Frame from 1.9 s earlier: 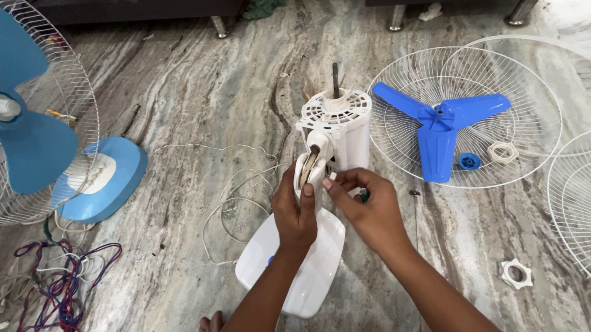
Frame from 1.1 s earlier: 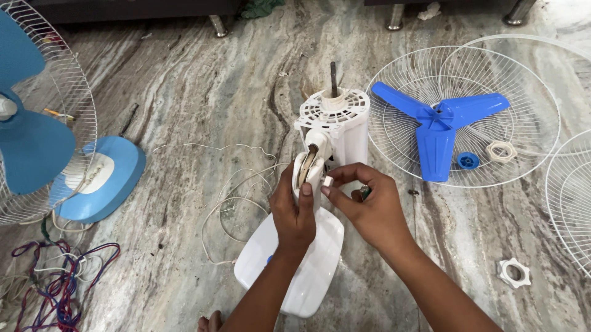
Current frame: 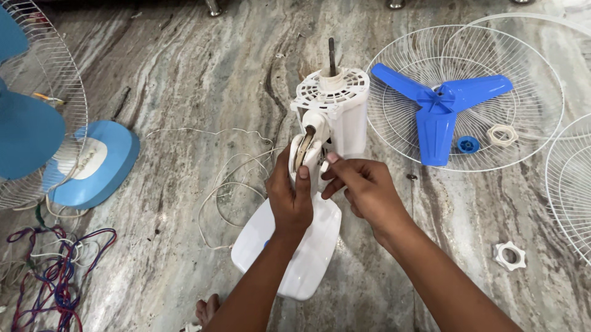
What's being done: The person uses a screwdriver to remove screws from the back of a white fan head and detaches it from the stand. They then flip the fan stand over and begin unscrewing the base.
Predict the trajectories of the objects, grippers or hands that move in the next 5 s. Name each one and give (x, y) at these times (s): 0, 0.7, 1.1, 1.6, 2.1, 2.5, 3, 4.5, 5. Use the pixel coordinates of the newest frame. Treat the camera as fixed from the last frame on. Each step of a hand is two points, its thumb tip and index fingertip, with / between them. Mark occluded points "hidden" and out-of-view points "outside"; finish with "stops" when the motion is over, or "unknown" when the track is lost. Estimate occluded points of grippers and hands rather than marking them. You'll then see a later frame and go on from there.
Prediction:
white table fan body (motor head and stand): (314, 162) (315, 162) (313, 161) (314, 161) (313, 163) (313, 163) (312, 165) (317, 181) (341, 137)
green screwdriver: (363, 176) (366, 174) (365, 173) (364, 174) (376, 169) (396, 163) outside (364, 197) (384, 173)
bolt with white knob: (325, 166) (326, 168) (325, 168) (329, 162) (334, 158) (351, 145) (573, 100) outside outside
left hand: (302, 165)/(298, 142) (304, 165)/(299, 142) (304, 164)/(299, 141) (304, 164)/(298, 141) (304, 166)/(299, 142) (303, 166)/(298, 140) (302, 167)/(297, 146) (323, 189)/(305, 157) (324, 179)/(321, 136)
right hand: (333, 160)/(327, 181) (328, 176)/(331, 164) (333, 174)/(331, 162) (325, 174)/(330, 161) (335, 172)/(335, 156) (349, 157)/(353, 140) (567, 113)/(575, 104) (361, 152)/(346, 167) (366, 146)/(373, 135)

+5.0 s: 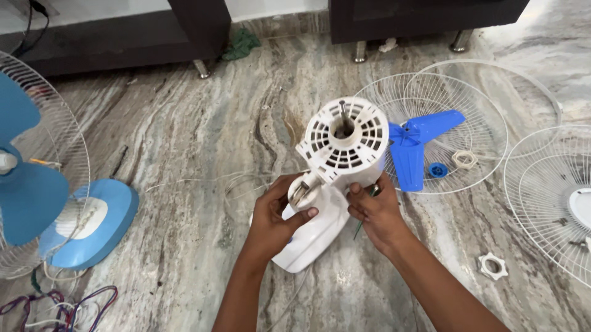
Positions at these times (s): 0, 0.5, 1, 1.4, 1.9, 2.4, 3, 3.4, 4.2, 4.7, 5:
white table fan body (motor head and stand): (328, 175) (321, 183) (315, 179) (308, 170) (283, 180) (266, 180) (262, 177) (261, 173) stops
green screwdriver: (368, 203) (384, 181) (377, 180) (376, 183) (359, 191) (359, 188) (334, 194) (343, 186) (317, 192) (308, 195) (313, 195)
left hand: (317, 214)/(310, 176) (313, 213)/(306, 183) (315, 206)/(301, 175) (308, 202)/(250, 133) (253, 186)/(239, 152) (208, 189)/(214, 158) (197, 183)/(208, 155) (201, 179)/(208, 155) stops
right hand: (350, 181)/(355, 171) (339, 187)/(361, 154) (329, 184)/(355, 141) (332, 180)/(361, 129) (319, 194)/(335, 133) (333, 187)/(328, 177) (332, 205)/(314, 170) (326, 194)/(323, 178) (317, 205)/(316, 187) (315, 212)/(306, 200) (310, 201)/(308, 183)

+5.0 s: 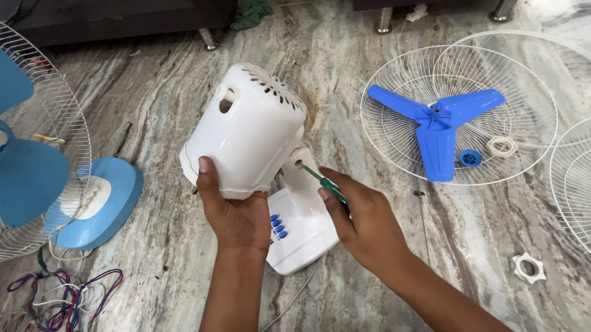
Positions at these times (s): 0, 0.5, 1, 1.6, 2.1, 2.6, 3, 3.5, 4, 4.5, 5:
green screwdriver: (326, 184) (331, 176) (326, 174) (326, 185) (328, 184) (329, 182) (330, 180) (328, 180) (319, 171) (327, 177) (319, 172)
left hand: (201, 164)/(214, 141) (211, 164)/(227, 140) (212, 167)/(225, 141) (211, 168)/(223, 145) (205, 168)/(223, 143) (204, 166)/(221, 140) (207, 165)/(221, 141) (208, 165)/(223, 140) stops
right hand: (322, 191)/(321, 171) (333, 183)/(327, 167) (337, 179)/(336, 173) (336, 198)/(322, 188) (328, 196)/(325, 181) (330, 191)/(327, 175) (329, 190)/(328, 174) (327, 190)/(324, 174) (330, 189)/(322, 173) (335, 181)/(329, 163) (329, 187)/(327, 169)

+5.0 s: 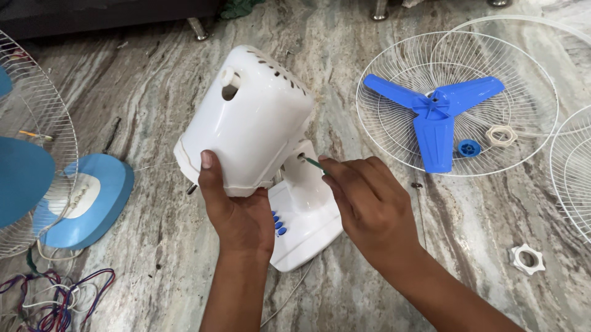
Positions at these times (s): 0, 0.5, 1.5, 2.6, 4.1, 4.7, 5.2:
green screwdriver: (318, 165) (330, 171) (324, 178) (326, 170) (329, 173) (319, 175) (325, 176)
right hand: (328, 180)/(326, 161) (334, 175)/(330, 167) (326, 201)/(314, 186) (333, 179)/(329, 155) (336, 192)/(325, 169) (326, 184)/(322, 183) (328, 177)/(325, 176)

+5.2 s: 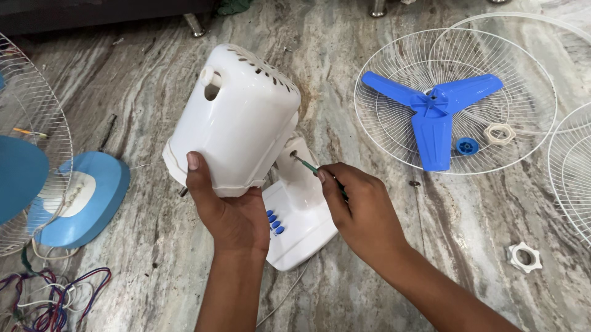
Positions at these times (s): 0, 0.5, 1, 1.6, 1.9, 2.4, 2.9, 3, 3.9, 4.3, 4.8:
white table fan body (motor head and stand): (257, 146) (257, 147) (257, 151) (257, 152) stops
left hand: (191, 162)/(208, 137) (189, 163)/(206, 138) (188, 176)/(204, 141) (190, 179)/(208, 144) (192, 180)/(207, 147) (311, 188)/(290, 171) (309, 180)/(296, 165) (308, 179)/(294, 165) (308, 179)/(297, 165) (307, 178)/(294, 163) (312, 178)/(295, 165)
right hand: (322, 175)/(319, 174) (326, 173)/(318, 177) (328, 172)/(312, 187) (321, 188)/(316, 166) (332, 198)/(314, 166) (319, 184)/(318, 171) (322, 176)/(317, 172) (324, 177)/(319, 170) (323, 178)/(320, 175) (333, 177)/(323, 156) (318, 183)/(309, 186)

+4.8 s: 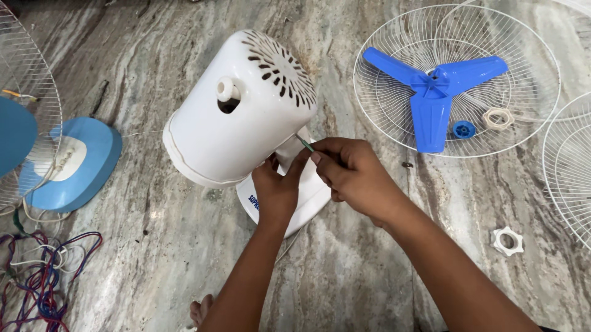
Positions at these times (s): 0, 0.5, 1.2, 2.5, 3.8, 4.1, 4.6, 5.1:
green screwdriver: (311, 149) (306, 139) (311, 146) (313, 142) (326, 163) (335, 152) (322, 147) (332, 159)
right hand: (313, 159)/(304, 162) (330, 163)/(317, 134) (313, 155)/(304, 158) (322, 154)/(315, 141) (313, 168)/(312, 153) (321, 155)/(320, 153) (327, 153)/(319, 158) (322, 160)/(318, 153)

